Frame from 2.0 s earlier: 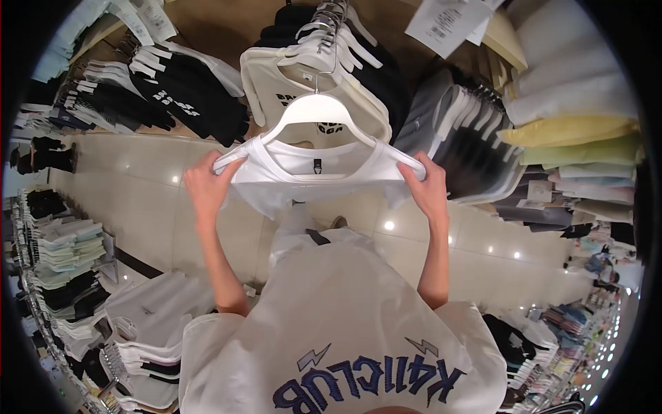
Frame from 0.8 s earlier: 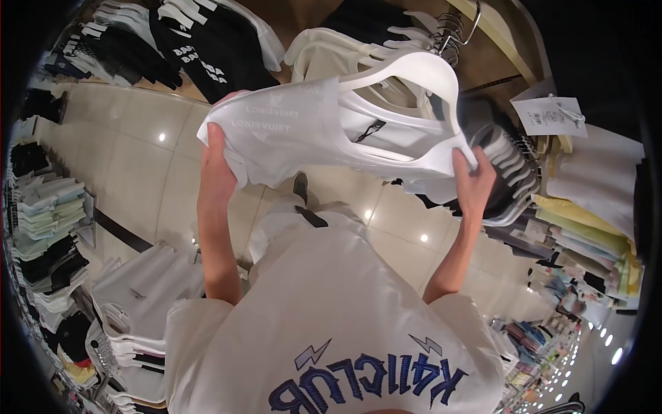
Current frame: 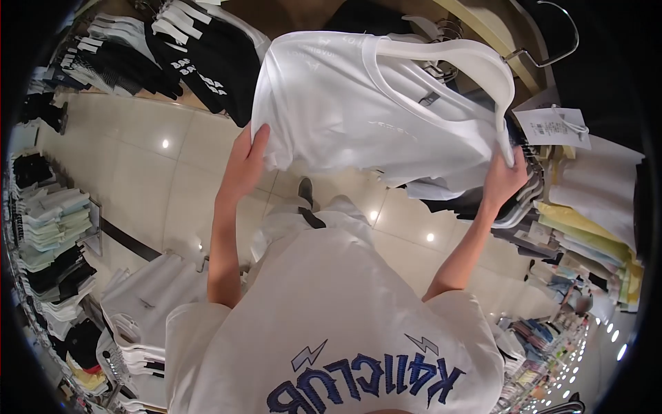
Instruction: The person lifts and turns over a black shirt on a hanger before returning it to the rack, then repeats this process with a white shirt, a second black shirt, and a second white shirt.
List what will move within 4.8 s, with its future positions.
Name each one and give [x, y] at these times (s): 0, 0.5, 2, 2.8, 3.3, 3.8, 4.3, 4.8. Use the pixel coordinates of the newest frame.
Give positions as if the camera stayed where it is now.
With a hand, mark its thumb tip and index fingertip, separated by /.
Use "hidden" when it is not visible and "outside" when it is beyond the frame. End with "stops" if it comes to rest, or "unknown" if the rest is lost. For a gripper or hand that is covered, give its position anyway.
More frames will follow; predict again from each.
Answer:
white T-shirt on a white hanger: [381, 119] [363, 115] [377, 102] [362, 102] [355, 101] [370, 92] [358, 118] [356, 134]
right hand: [500, 140]/[505, 159] [494, 135]/[499, 154] [495, 128]/[491, 148] [473, 132]/[477, 150] [468, 136]/[474, 151] [485, 127]/[492, 139] [469, 148]/[478, 150] [451, 157]/[469, 137]

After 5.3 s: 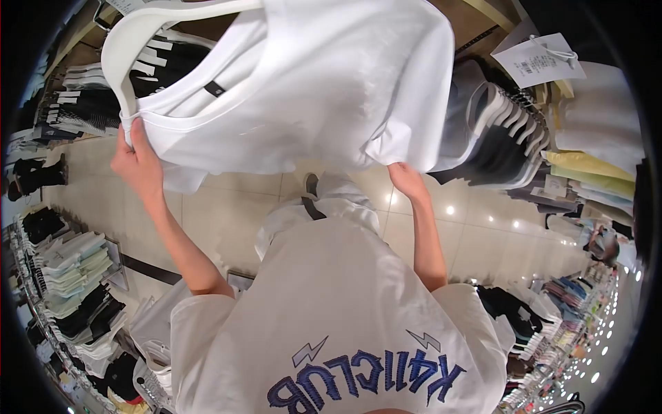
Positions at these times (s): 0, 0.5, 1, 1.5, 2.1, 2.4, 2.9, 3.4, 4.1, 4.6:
white T-shirt on a white hanger: [284, 109] [276, 114] [277, 119] [279, 107] [281, 121] [270, 116] [267, 117] [292, 119] [333, 147] [351, 134]
left hand: [137, 118]/[136, 113] [140, 139]/[139, 139] [145, 140]/[145, 156] [142, 138]/[137, 145] [149, 131]/[140, 148] [151, 128]/[141, 148] [151, 128]/[141, 154] [175, 116]/[161, 140] [264, 134]/[225, 148] [257, 143]/[246, 137]
right hand: [381, 152]/[381, 147] [378, 152]/[372, 134] [419, 124]/[395, 110] [420, 118]/[402, 104] [374, 127]/[386, 99] [377, 118]/[368, 121] [376, 115]/[370, 114] [377, 129]/[375, 119] [424, 129]/[441, 104] [438, 110]/[452, 111]

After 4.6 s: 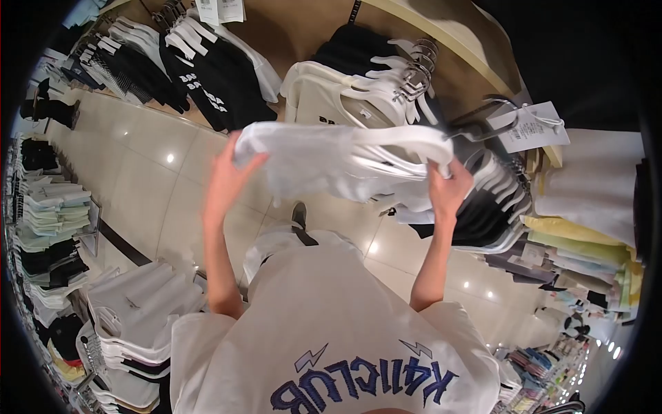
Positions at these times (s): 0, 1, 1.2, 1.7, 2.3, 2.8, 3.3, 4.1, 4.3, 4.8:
white T-shirt on a white hanger: [346, 164] [341, 138] [327, 134] [343, 172] [434, 241] [417, 233] [400, 212] [417, 235] [405, 231] [316, 160]
left hand: [265, 148]/[258, 140] [262, 134]/[270, 141] [235, 126]/[245, 129] [269, 240]/[285, 191] [349, 245]/[365, 233] [334, 161]/[321, 118] [291, 137]/[287, 140] [304, 166]/[312, 163] [289, 173]/[314, 174] [210, 171]/[259, 157]
right hand: [428, 160]/[440, 164] [444, 127]/[450, 127] [437, 123]/[442, 126] [445, 105]/[424, 128] [492, 149]/[450, 159] [480, 130]/[435, 155] [487, 112]/[439, 140] [447, 81]/[420, 108] [420, 79]/[410, 105] [426, 91]/[440, 102]

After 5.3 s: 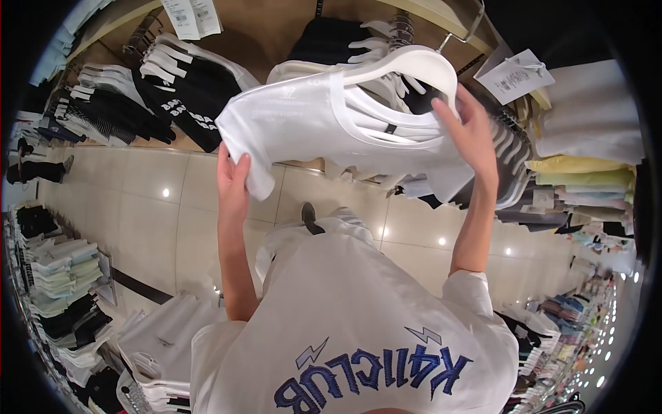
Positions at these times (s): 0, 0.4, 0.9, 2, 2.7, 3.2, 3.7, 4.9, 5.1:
white T-shirt on a white hanger: [346, 135] [361, 131] [358, 109] [384, 97] [388, 95] [385, 102] [382, 103] [393, 121] [395, 123]
left hand: [230, 156]/[233, 140] [270, 157]/[253, 136] [283, 156]/[274, 139] [280, 160]/[271, 143] [285, 160]/[283, 156] [291, 157]/[291, 151] [288, 153]/[286, 146] [287, 155]/[285, 138] [288, 160]/[290, 146]
right hand: [436, 99]/[437, 100] [459, 95]/[463, 93] [497, 91]/[494, 90] [517, 79]/[519, 79] [503, 74]/[509, 70] [498, 71]/[504, 74] [498, 70]/[503, 72] [516, 87]/[521, 86] [514, 89]/[518, 89]

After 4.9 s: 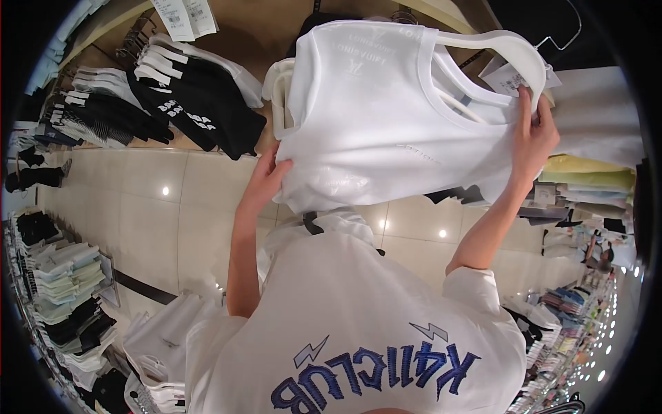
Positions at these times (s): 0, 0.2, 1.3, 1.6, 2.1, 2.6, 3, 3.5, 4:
white T-shirt on a white hanger: [398, 124] [400, 126] [383, 133] [390, 154] [421, 210] [402, 224] [412, 225] [426, 213] [425, 203]
left hand: [289, 157]/[286, 140] [290, 163]/[292, 147] [256, 149]/[250, 133] [274, 150]/[251, 125] [375, 185]/[350, 178] [323, 189]/[293, 189] [287, 185]/[267, 186] [283, 153]/[255, 153] [288, 144]/[265, 143]
right hand: [523, 91]/[528, 89] [521, 93]/[525, 92] [476, 101]/[482, 104] [459, 123]/[465, 119] [468, 188]/[475, 179] [462, 231]/[481, 214] [470, 232]/[468, 222] [492, 234]/[485, 220] [497, 231]/[493, 213]

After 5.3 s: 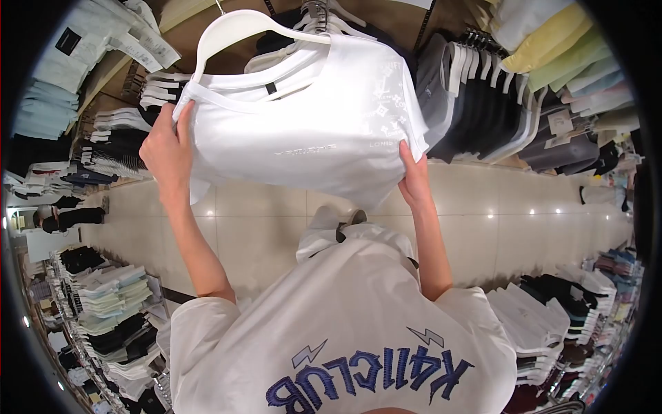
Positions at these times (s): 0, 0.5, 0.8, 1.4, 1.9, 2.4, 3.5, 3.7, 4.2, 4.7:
white T-shirt on a white hanger: [302, 124] [300, 122] [311, 115] [323, 115] [350, 128] [363, 136] [353, 147] [349, 140] [439, 193] [463, 188]
left hand: [185, 105]/[176, 115] [183, 102]/[174, 114] [189, 95]/[179, 108] [213, 85]/[197, 95] [276, 96]/[244, 102] [288, 128]/[273, 119] [226, 170]/[231, 182] [235, 190]/[243, 187] [310, 230]/[310, 231] [336, 180]/[337, 167]
right hand: [402, 142]/[400, 130] [402, 149]/[404, 133] [406, 149]/[406, 139] [398, 166]/[400, 160] [460, 109]/[484, 94] [449, 101]/[460, 97] [470, 109]/[482, 120] [465, 103]/[467, 103] [449, 161]/[434, 156] [436, 81]/[412, 107]

